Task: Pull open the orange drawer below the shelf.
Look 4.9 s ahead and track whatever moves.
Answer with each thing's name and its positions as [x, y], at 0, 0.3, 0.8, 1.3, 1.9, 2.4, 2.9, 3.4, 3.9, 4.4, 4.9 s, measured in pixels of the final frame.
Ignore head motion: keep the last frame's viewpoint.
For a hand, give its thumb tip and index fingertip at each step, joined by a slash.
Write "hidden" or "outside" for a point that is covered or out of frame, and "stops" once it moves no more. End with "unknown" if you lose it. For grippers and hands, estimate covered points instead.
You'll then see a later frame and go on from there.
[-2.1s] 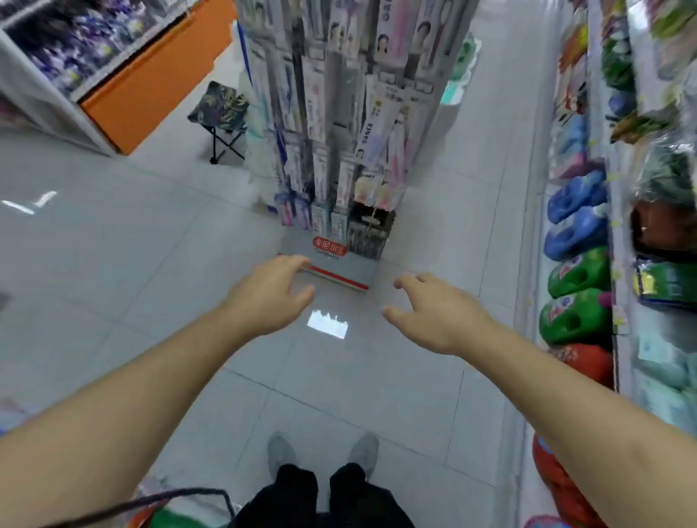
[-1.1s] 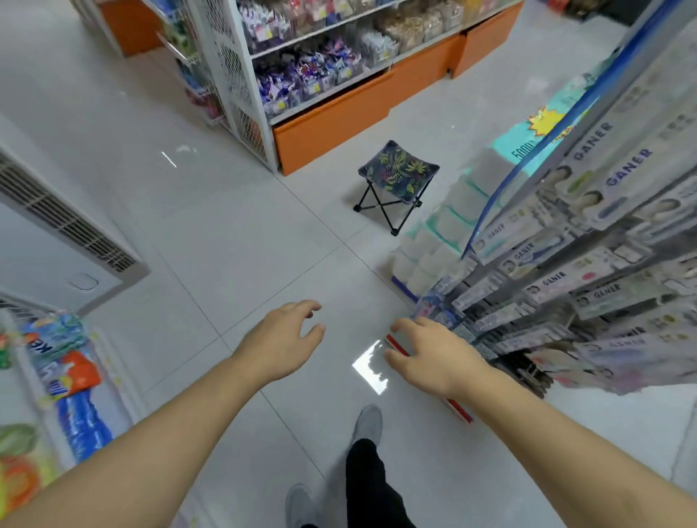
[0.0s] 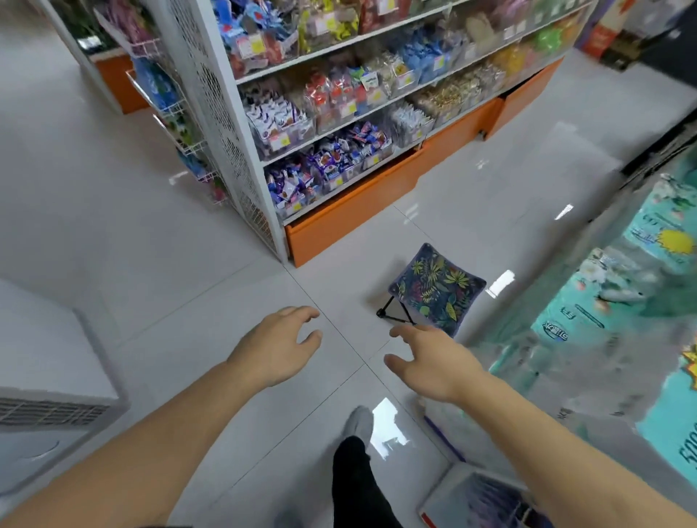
orange drawer: [354, 209] [354, 209] [354, 209] [354, 209] [354, 209] [354, 209] [354, 209] [354, 202] [359, 204] [375, 212] [378, 214]
left hand: [318, 328]/[317, 311] [337, 240]/[334, 230] [339, 143]/[339, 141] [345, 99]/[345, 100] [339, 111]/[336, 114] [352, 178]/[344, 178] [353, 196]/[348, 193] [355, 200]/[341, 192] [361, 213]/[351, 206] [375, 229]/[375, 223] [378, 234]/[377, 229]
right hand: [386, 352]/[392, 328] [395, 249]/[399, 241] [383, 148]/[389, 147] [379, 98]/[383, 99] [362, 107]/[360, 109] [362, 174]/[356, 171] [360, 201]/[354, 195] [370, 189]/[365, 178] [377, 195]/[374, 192] [395, 212]/[393, 210] [400, 218]/[397, 215]

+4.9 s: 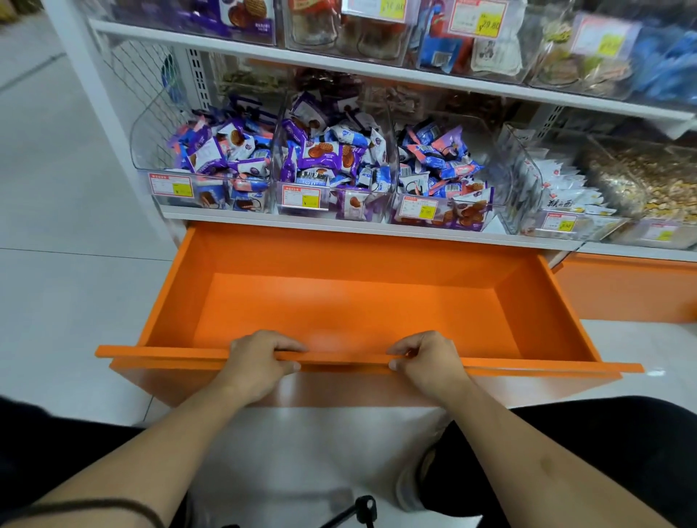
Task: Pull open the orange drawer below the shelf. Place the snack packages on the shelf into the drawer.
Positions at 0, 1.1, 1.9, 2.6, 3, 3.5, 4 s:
orange drawer: [365, 321] [353, 312] stops
blue and white snack packet: hidden hidden [344, 96] [348, 197] [342, 192] [333, 217] [350, 268]
purple and white cookie packet: hidden hidden [343, 130] [327, 221] [329, 220] [364, 240] [421, 296]
left hand: [302, 362]/[308, 349] [304, 192]/[299, 153] [304, 162]/[302, 140] [325, 214]/[329, 206] [343, 203]/[344, 192] [333, 224]/[328, 224] [345, 275]/[345, 274]
right hand: [390, 363]/[389, 352] [343, 163]/[349, 127] [340, 144]/[351, 103] [351, 222]/[346, 215] [341, 225]/[351, 201] [370, 242]/[369, 242] [428, 295]/[432, 291]

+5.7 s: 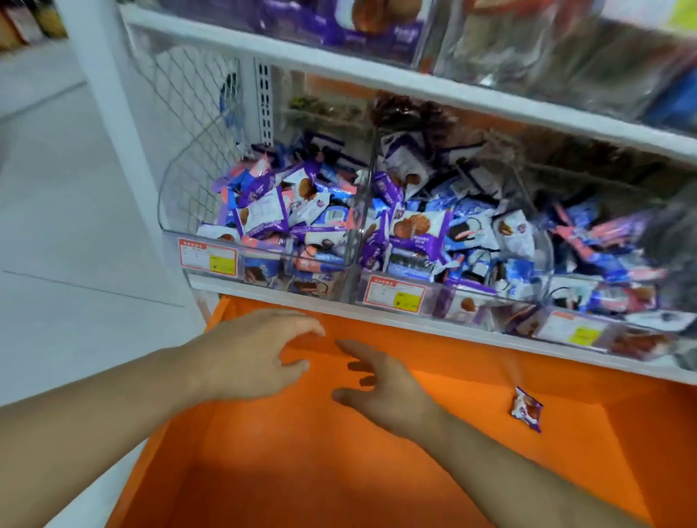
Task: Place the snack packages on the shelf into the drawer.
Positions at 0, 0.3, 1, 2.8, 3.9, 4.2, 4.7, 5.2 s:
purple and white cookie packet: [418, 231] [418, 231] [432, 218] [515, 425] [526, 418] stops
blue snack packets: hidden hidden hidden hidden [444, 194] [447, 216] [470, 201] [401, 227]
right hand: [331, 392]/[336, 338] [455, 283]/[454, 239] [424, 228]/[427, 196] [517, 416]/[525, 402] [446, 238]/[450, 161] [447, 235]/[449, 194] [459, 213]/[460, 193] [496, 263]/[445, 186]

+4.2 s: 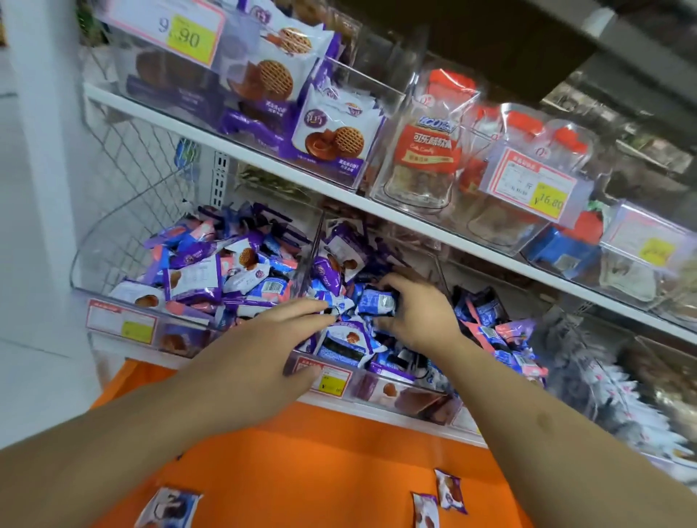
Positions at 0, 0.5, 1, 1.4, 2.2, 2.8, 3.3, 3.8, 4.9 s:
blue snack packets: [376, 302] [392, 299] [329, 318] [325, 318] [298, 435] [132, 507] [157, 470] stops
purple cookie packet: hidden hidden [384, 311] [392, 315] [387, 425] [312, 493] [436, 512] [432, 519] [432, 519]
purple and white waffle packet: hidden hidden hidden hidden [345, 256] [345, 256] [345, 256] [345, 256] [354, 271]
left hand: [327, 364]/[342, 303] [337, 348]/[343, 288] [323, 322]/[327, 294] [322, 317]/[321, 301] [307, 462]/[308, 404] [200, 508]/[211, 453] [350, 521]/[356, 467] [365, 408]/[377, 337] [329, 355]/[324, 278]
right hand: [375, 319]/[379, 281] [383, 308]/[385, 291] [412, 355]/[374, 279] [383, 336]/[373, 300] [376, 423]/[380, 402] [314, 497]/[314, 488] [437, 521]/[455, 496] [382, 409]/[373, 392] [341, 297]/[349, 265]

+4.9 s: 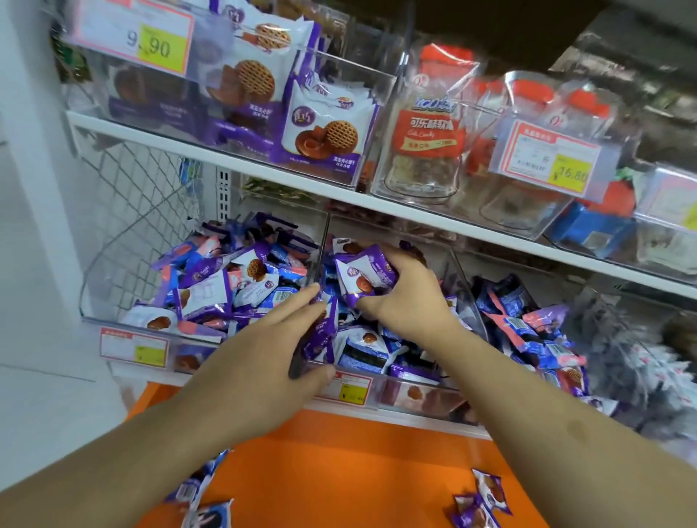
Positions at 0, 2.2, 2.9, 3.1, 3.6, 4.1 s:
purple and white waffle packet: [365, 272] [484, 491] stops
blue and pink snack packet: hidden hidden [380, 310] [343, 322] [353, 421] [345, 428]
blue snack packet with barcode: hidden hidden [414, 373] [446, 419] [472, 504] [427, 505]
purple and white cookie packet: hidden hidden [454, 405] [483, 485] outside outside
left hand: [344, 364]/[333, 284] [358, 381]/[354, 300] [390, 368]/[397, 271] [365, 356]/[367, 328] [410, 461]/[396, 441] [425, 519]/[399, 450]
right hand: [353, 301]/[359, 266] [390, 350]/[369, 286] [416, 352]/[405, 311] [439, 394]/[425, 368] [462, 470]/[445, 429] outside/[457, 482]

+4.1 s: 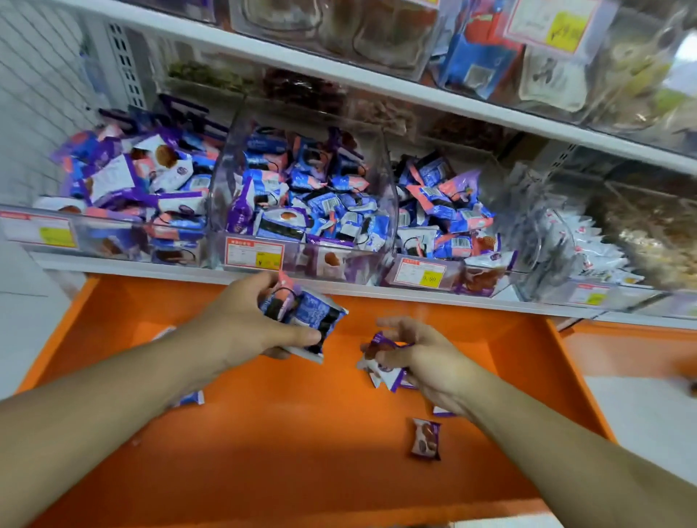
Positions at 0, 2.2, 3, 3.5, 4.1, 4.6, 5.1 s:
blue and pink snack packet: [280, 299] [294, 343] stops
blue snack packet with barcode: [314, 322] [130, 380] stops
purple and white cookie packet: [383, 363] [418, 398] stops
blue and pink snack packet: hidden hidden hidden [269, 151] [279, 154] [317, 139] [318, 213]
blue and pink snack packet: hidden hidden hidden hidden hidden [270, 167] [238, 240]
left hand: [322, 340]/[307, 298] [246, 356]/[256, 305] [228, 233]/[209, 149] [219, 231]/[208, 148] [220, 237]/[208, 154] [220, 205]/[211, 136] [254, 250]/[249, 236]
right hand: [382, 367]/[374, 329] [302, 359]/[320, 348] [235, 188]/[259, 111] [256, 181]/[263, 136] [268, 170]/[267, 144] [297, 160]/[294, 138] [304, 244]/[306, 219]

